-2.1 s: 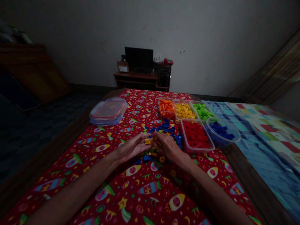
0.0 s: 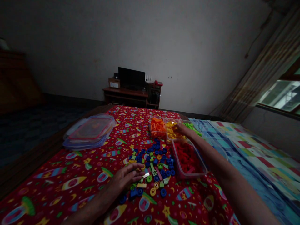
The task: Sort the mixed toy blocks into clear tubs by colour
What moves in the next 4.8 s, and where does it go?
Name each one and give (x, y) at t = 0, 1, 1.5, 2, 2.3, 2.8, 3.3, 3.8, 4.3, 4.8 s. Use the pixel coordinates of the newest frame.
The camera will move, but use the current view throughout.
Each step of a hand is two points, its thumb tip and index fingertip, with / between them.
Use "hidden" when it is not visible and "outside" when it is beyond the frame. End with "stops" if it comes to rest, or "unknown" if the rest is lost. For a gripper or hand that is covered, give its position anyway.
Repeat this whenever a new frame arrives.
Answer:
pile of mixed toy blocks: (152, 167) (152, 167) (152, 167) (152, 167) (151, 167) (153, 166) (151, 176) stops
blue toy blocks: hidden hidden hidden hidden hidden hidden hidden hidden (149, 144) (159, 139)
left hand: (139, 169)/(144, 167) (141, 173)/(144, 173) (141, 174)/(144, 175) (140, 173)/(144, 176) (139, 189)/(145, 169) (144, 167)/(144, 152) (141, 147)/(143, 143) (142, 146)/(142, 144) (149, 144)/(146, 150) (149, 142)/(148, 152)

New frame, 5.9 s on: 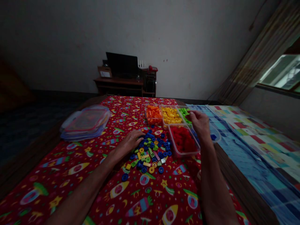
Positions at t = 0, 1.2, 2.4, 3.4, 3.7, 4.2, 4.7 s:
left hand: (143, 138)/(145, 136) (144, 136)/(147, 134) (145, 136)/(148, 124) (131, 140)/(135, 136) (130, 140)/(131, 139) (138, 141)/(141, 138) (139, 142)/(144, 139)
right hand: (189, 113)/(185, 113) (154, 140)/(151, 141) (146, 137)/(144, 134) (204, 117)/(204, 118) (168, 123)/(167, 124) (150, 137)/(148, 137) (150, 136)/(149, 135)

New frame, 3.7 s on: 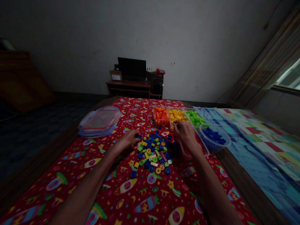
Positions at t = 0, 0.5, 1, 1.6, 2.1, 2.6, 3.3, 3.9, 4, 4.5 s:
pile of mixed toy blocks: (154, 153) (154, 153) (154, 153) (154, 153) (154, 153) (154, 153) (154, 153) (154, 151) (155, 151) (154, 141)
blue toy blocks: hidden hidden hidden hidden (151, 137) (151, 136) (190, 118) hidden hidden hidden
left hand: (139, 139)/(140, 138) (146, 141)/(149, 138) (146, 142)/(152, 140) (147, 140)/(150, 140) (144, 141)/(150, 141) (147, 136)/(150, 129) (147, 133)/(151, 132) (182, 182)/(186, 176) (179, 179)/(184, 172) (173, 142)/(174, 137)
right hand: (176, 125)/(174, 125) (158, 138)/(155, 138) (158, 137)/(157, 135) (156, 138)/(152, 135) (156, 139)/(152, 137) (149, 141)/(148, 133) (189, 120)/(185, 117) (201, 122)/(198, 122) (193, 121)/(189, 121) (183, 122)/(179, 122)

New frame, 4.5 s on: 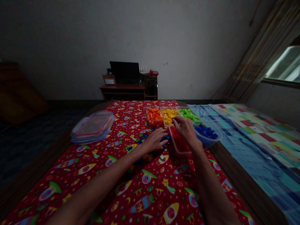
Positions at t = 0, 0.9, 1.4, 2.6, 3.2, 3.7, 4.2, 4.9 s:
pile of mixed toy blocks: (144, 142) (140, 152) stops
blue toy blocks: hidden (148, 141) (150, 139) (201, 120) hidden hidden hidden hidden
left hand: (167, 142)/(168, 136) (148, 145)/(150, 139) (143, 144)/(145, 141) (142, 133)/(144, 137) (137, 138)/(139, 136) (143, 142)/(143, 140) (144, 139)/(144, 141) (136, 139)/(137, 136)
right hand: (174, 121)/(171, 122) (150, 146)/(148, 140) (153, 143)/(152, 138) (198, 120)/(200, 116) (157, 140)/(151, 138) (153, 142)/(150, 139) (148, 143)/(145, 138) (197, 119)/(199, 114)

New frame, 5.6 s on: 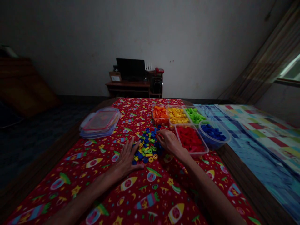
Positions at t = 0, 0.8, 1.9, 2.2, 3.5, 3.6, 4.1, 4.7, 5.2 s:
pile of mixed toy blocks: (148, 147) (155, 144) (153, 148) (150, 150) stops
blue toy blocks: hidden hidden (161, 138) (167, 135) (203, 118) (212, 120) hidden hidden hidden
left hand: (143, 166)/(140, 142) (153, 125)/(155, 126) (151, 137)/(154, 134) (151, 139)/(155, 135) (144, 131)/(146, 129) (142, 132)/(145, 130) (144, 137)/(150, 132) (142, 134)/(144, 130) (145, 135)/(146, 132)
right hand: (159, 136)/(156, 134) (167, 130)/(164, 127) (165, 141)/(161, 139) unknown

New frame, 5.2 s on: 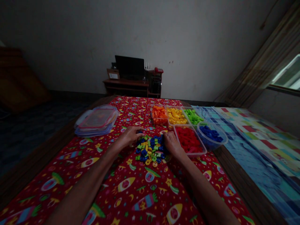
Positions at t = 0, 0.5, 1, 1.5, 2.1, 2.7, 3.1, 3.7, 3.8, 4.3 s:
blue toy blocks: hidden hidden (155, 139) (154, 135) (219, 123) hidden hidden hidden hidden hidden
green toy block: hidden hidden hidden hidden hidden (141, 139) (143, 135) (169, 121) (173, 119) (191, 110)
left hand: (144, 134)/(145, 132) (142, 137)/(145, 134) (143, 138)/(145, 137) (153, 134)/(153, 128) (138, 137)/(142, 133) (141, 141)/(142, 139) (143, 138)/(144, 134) (156, 139)/(157, 134) (155, 136)/(156, 134) (147, 130)/(147, 131)
right hand: (167, 139)/(162, 137) (161, 139)/(156, 132) (156, 140)/(152, 135) (153, 139)/(148, 134) (217, 122)/(216, 120) (196, 120)/(192, 119) (168, 137)/(163, 135) (154, 144)/(151, 133) (155, 143)/(152, 133) (192, 111)/(190, 109)

